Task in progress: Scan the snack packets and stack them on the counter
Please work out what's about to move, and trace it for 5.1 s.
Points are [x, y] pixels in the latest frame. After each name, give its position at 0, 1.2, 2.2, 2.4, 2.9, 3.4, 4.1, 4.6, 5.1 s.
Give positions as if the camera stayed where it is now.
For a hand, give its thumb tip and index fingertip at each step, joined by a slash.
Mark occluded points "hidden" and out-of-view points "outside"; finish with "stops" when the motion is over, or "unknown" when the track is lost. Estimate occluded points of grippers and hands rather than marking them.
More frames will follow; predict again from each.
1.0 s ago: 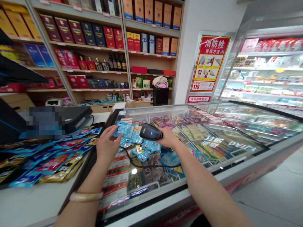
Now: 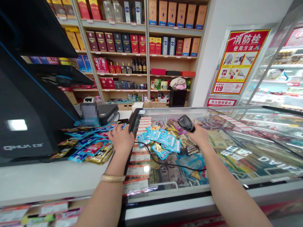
black barcode scanner: [186, 123] [175, 127] [166, 136] [166, 136] [167, 136] [181, 125] [176, 129] [175, 130] [174, 129]
light blue snack packet: hidden [135, 129] [146, 135] [146, 135] [146, 135] [161, 133] stops
left hand: [130, 132]/[130, 126] [127, 125]/[127, 125] [143, 129]/[142, 128] [143, 129]/[142, 128] [142, 129]/[142, 128] [158, 133]/[156, 126] [113, 137]/[112, 134] [114, 133]/[113, 134] [126, 125]/[129, 123]
right hand: [186, 130]/[189, 127] [178, 135]/[178, 131] [169, 143]/[169, 140] [169, 143]/[169, 140] [170, 143]/[168, 138] [183, 133]/[183, 129] [180, 136]/[179, 133] [178, 137]/[178, 133] [177, 137]/[177, 133]

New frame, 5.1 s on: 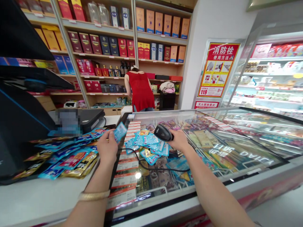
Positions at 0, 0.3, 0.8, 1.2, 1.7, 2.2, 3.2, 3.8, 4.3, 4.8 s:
black barcode scanner: [163, 133] [163, 133] [159, 138] [158, 139] [161, 134] [167, 130] [163, 134] [163, 132] [160, 133] [160, 132]
light blue snack packet: [120, 132] [131, 137] [136, 137] [136, 137] [137, 137] [144, 139] [140, 141] [140, 141] hidden hidden
gold snack packet: hidden hidden hidden hidden hidden hidden hidden [122, 130] [131, 125] [138, 127]
left hand: [112, 132]/[116, 130] [131, 137]/[128, 134] [138, 138]/[133, 134] [138, 138]/[133, 134] [139, 138]/[136, 135] [143, 141]/[141, 133] [107, 142]/[104, 145] [107, 129]/[109, 130] [127, 134]/[122, 136] [133, 135]/[128, 137]
right hand: [166, 140]/[166, 137] [166, 140]/[166, 137] [163, 144]/[162, 141] [163, 145]/[161, 141] [165, 141]/[164, 137] [170, 137]/[169, 131] [167, 141]/[166, 138] [167, 140]/[166, 136] [164, 141]/[164, 138] [163, 140]/[163, 136]

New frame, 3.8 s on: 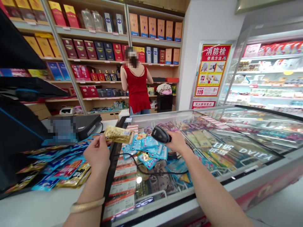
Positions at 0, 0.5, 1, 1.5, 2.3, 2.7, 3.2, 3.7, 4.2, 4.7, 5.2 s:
black barcode scanner: [160, 135] [158, 136] [157, 135] [158, 134] [164, 131] [164, 132] [162, 134] [161, 134] [156, 139] [154, 143] [154, 143]
gold snack packet: [119, 135] [128, 129] [136, 130] [137, 132] [132, 141] hidden hidden hidden hidden hidden hidden
light blue snack packet: hidden hidden hidden hidden hidden hidden hidden [113, 137] [128, 137] [128, 141] [128, 141]
left hand: [104, 135]/[105, 136] [125, 139]/[119, 141] [130, 140]/[125, 141] [132, 140]/[127, 142] [131, 143]/[132, 137] [106, 153]/[103, 147] [107, 149]/[103, 151] [108, 139]/[109, 143] [127, 140]/[123, 138] stops
right hand: [165, 142]/[164, 138] [162, 143]/[162, 140] [161, 143]/[160, 139] [161, 142]/[160, 137] [164, 138]/[165, 133] [165, 140]/[165, 134] [164, 141]/[164, 137] [163, 142]/[162, 137] [160, 146]/[157, 142] [158, 149]/[157, 146] [158, 150]/[157, 146]

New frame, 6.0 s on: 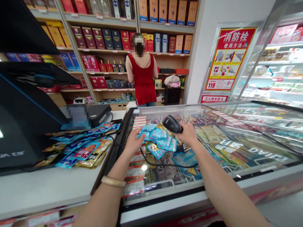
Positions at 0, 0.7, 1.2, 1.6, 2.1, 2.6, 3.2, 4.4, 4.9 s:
black barcode scanner: [172, 124] [170, 127] [168, 128] [167, 128] [164, 131] [162, 133] [162, 133] [168, 128] [168, 128]
light blue snack packet: hidden hidden hidden [106, 127] [134, 129] [136, 128] [137, 128] [149, 127] [149, 127]
gold and orange snack packet: hidden hidden hidden [98, 156] [98, 156] [98, 156] [98, 156] hidden [113, 127]
left hand: [144, 134]/[144, 128] [108, 140]/[100, 135] [111, 140]/[104, 140] [107, 128]/[108, 126] [138, 133]/[131, 128] [136, 130]/[131, 128] [139, 130]/[132, 128] unknown
right hand: [174, 132]/[174, 128] [173, 134]/[173, 130] [172, 135]/[171, 131] [171, 135]/[169, 131] [168, 138]/[165, 132] [166, 140]/[164, 136] [166, 140]/[165, 137] [171, 135]/[171, 132] [171, 135]/[170, 131]

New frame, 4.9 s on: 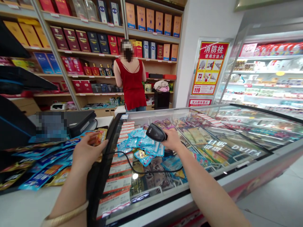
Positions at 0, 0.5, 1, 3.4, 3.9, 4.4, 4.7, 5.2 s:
black barcode scanner: [156, 133] [150, 139] [149, 140] [155, 132] [155, 133] [155, 132] [154, 132] [150, 136]
gold and orange snack packet: [95, 137] [120, 141] [124, 141] [138, 138] stops
gold snack packet: [64, 175] [64, 175] [64, 175] hidden hidden hidden [114, 127] [127, 131]
left hand: [107, 141]/[100, 135] [116, 134]/[124, 132] [120, 135]/[126, 134] unknown
right hand: [159, 140]/[159, 137] [151, 148]/[151, 143] [152, 148]/[150, 144] [159, 139]/[159, 136] [159, 139]/[157, 135] [158, 140]/[156, 134] [157, 140]/[156, 135] [153, 145]/[152, 139]

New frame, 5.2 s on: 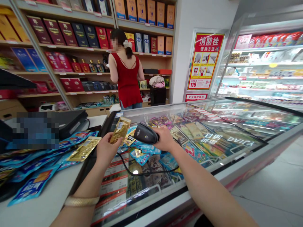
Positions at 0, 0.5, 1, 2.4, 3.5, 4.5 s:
black barcode scanner: [145, 134] [144, 136] [153, 126] [150, 130] [144, 134] [153, 126]
gold snack packet: [120, 131] [122, 131] [125, 133] [122, 143] stops
gold snack packet: [84, 149] [84, 149] [84, 149] [89, 145] [125, 129] [138, 131]
left hand: [123, 138]/[119, 136] [124, 138]/[121, 136] [128, 136]/[123, 133] [94, 149]/[80, 145] [125, 136]/[118, 126] [138, 138]/[133, 128]
right hand: [150, 143]/[148, 137] [149, 144]/[149, 139] [155, 135]/[155, 130] [154, 137]/[153, 133] [148, 143]/[147, 136] [155, 134]/[155, 129]

